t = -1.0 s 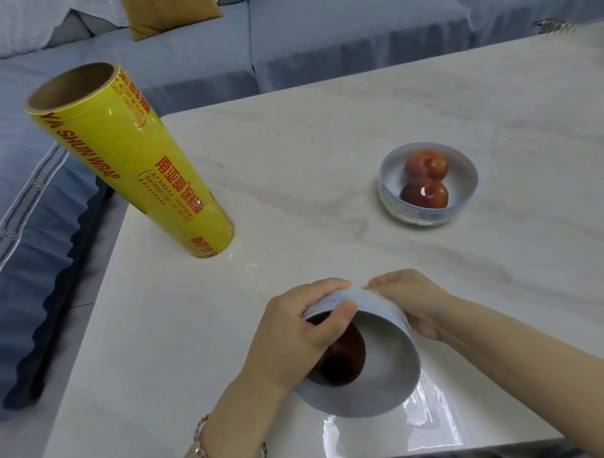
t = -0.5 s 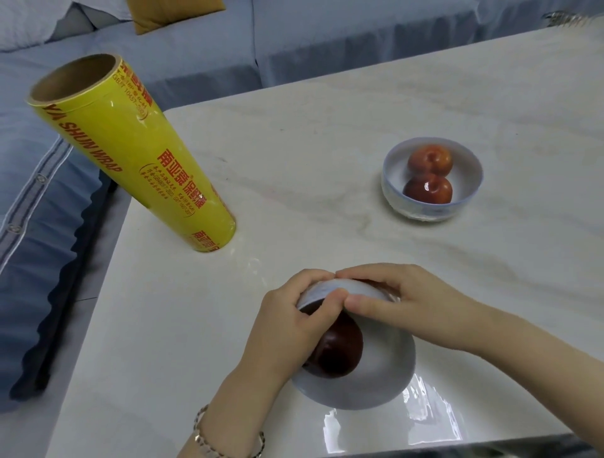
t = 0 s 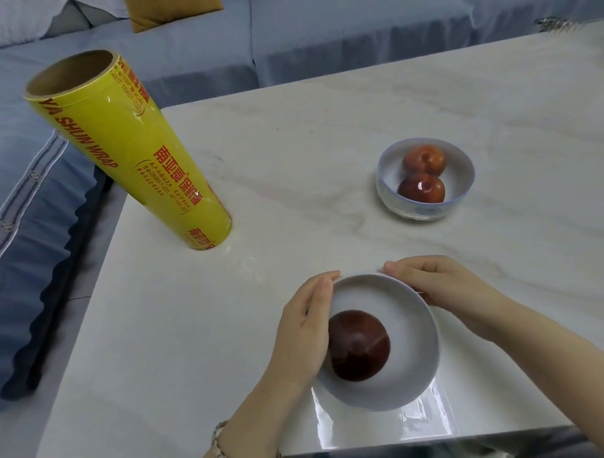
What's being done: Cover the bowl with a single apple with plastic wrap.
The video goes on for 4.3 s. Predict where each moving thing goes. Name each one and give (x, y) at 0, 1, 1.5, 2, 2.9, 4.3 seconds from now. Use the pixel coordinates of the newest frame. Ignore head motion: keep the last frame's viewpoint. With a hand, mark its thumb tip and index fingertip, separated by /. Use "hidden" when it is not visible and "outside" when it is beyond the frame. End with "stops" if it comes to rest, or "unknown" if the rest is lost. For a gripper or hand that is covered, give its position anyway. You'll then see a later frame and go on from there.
plastic-wrapped bowl with one dark red apple: (377, 342) (371, 348) (371, 347) (366, 349) (365, 351) (333, 351)
left hand: (326, 275)/(348, 272) (355, 268)/(372, 279) (359, 267)/(379, 277) (347, 277)/(364, 272) (339, 282)/(349, 263) (313, 279)/(326, 286)
right hand: (380, 261)/(378, 290) (364, 264)/(380, 281) (381, 282)/(371, 272) (345, 267)/(348, 269) (356, 291)/(340, 285) (341, 286)/(342, 290)

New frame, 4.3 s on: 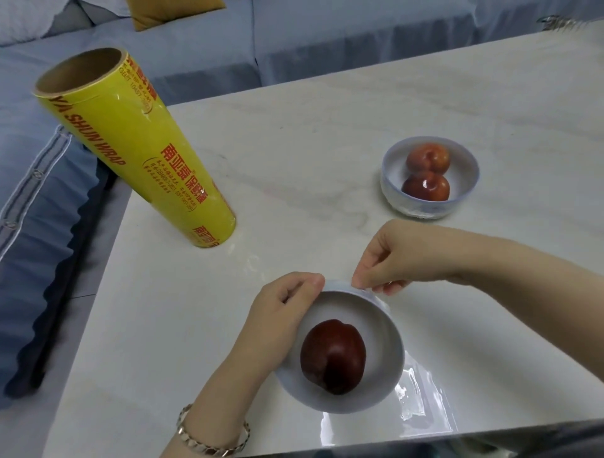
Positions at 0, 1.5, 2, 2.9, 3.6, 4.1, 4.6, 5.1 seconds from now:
plastic-wrapped bowl with one dark red apple: (340, 348) (342, 350) (344, 349) (343, 350) (334, 332) (337, 334) (335, 330) (352, 316)
left hand: (320, 277)/(333, 284) (331, 281)/(341, 284) (339, 283)/(347, 287) (328, 289)/(336, 283) (284, 264)/(287, 298) (288, 262)/(300, 290) (288, 259)/(284, 299) (317, 239)/(292, 281)
right hand: (347, 284)/(349, 287) (367, 296)/(374, 305) (352, 280)/(379, 296) (347, 288)/(357, 295) (375, 277)/(365, 286) (361, 277)/(362, 291) (360, 266)/(342, 274) (394, 280)/(366, 279)

